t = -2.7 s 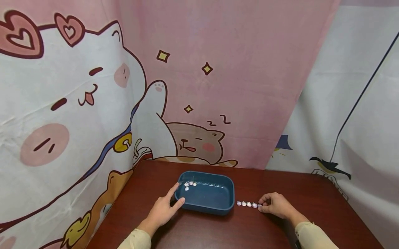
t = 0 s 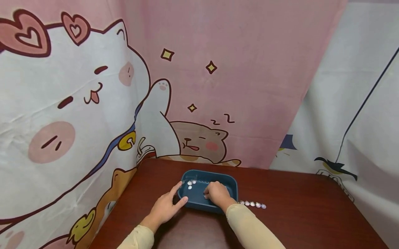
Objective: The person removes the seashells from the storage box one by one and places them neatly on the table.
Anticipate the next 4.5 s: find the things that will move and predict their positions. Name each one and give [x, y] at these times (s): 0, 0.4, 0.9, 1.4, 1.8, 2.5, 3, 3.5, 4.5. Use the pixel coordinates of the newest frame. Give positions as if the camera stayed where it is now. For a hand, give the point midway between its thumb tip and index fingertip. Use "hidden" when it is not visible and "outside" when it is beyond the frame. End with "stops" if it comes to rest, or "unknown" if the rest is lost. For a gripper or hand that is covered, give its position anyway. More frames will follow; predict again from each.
small cream seashell: hidden [205, 197] [204, 197] hidden hidden [270, 207] stops
right hand: [208, 196] [208, 198] [208, 200] [213, 194] [246, 184] [274, 209] [273, 209] [273, 209] [270, 198]

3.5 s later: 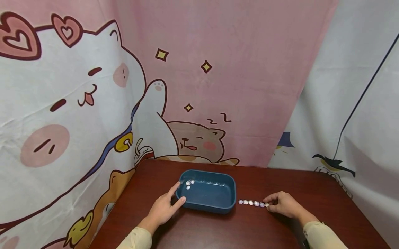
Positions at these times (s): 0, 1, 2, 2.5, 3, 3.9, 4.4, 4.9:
small grayish-white seashell: [192, 182] [192, 182] [192, 182] hidden hidden [208, 195] stops
right hand: [271, 207] [268, 197] [198, 189] [193, 191] [197, 191] [213, 195] [211, 197] [209, 198]

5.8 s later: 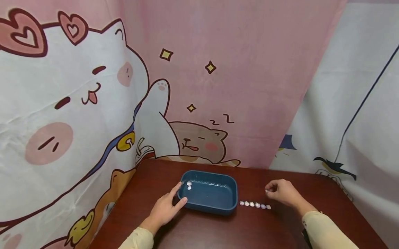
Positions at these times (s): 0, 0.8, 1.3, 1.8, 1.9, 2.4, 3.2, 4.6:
small grayish-white seashell: [267, 191] [273, 207] stops
round white seashell: [189, 183] [189, 183] [189, 183] [189, 183] [189, 183] [189, 183] [189, 184] [254, 182]
right hand: [269, 194] [278, 209] [278, 210] [278, 209] [278, 209] [276, 204] [194, 188] [255, 183]

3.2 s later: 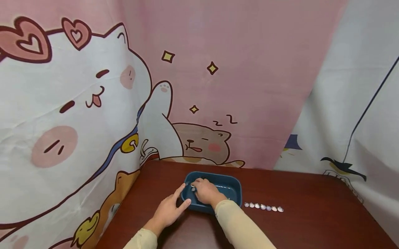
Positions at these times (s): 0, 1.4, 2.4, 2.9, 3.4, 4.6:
round white seashell: [193, 185] [258, 183] [287, 209] stops
right hand: [198, 189] [260, 185] [289, 207] [289, 209] [289, 209] [271, 177]

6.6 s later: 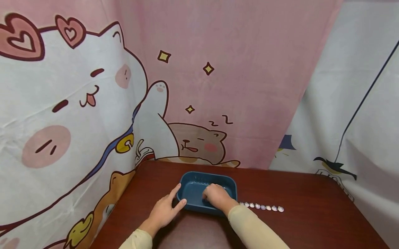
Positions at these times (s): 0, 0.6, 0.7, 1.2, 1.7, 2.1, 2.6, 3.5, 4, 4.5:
small white seashell: hidden [207, 197] [207, 197] [207, 199] [216, 190] [224, 183] [292, 206] [286, 210] [287, 210] hidden
right hand: [209, 199] [211, 194] [211, 197] [210, 201] [212, 200] [229, 184] [292, 205] [289, 208] [290, 209] unknown

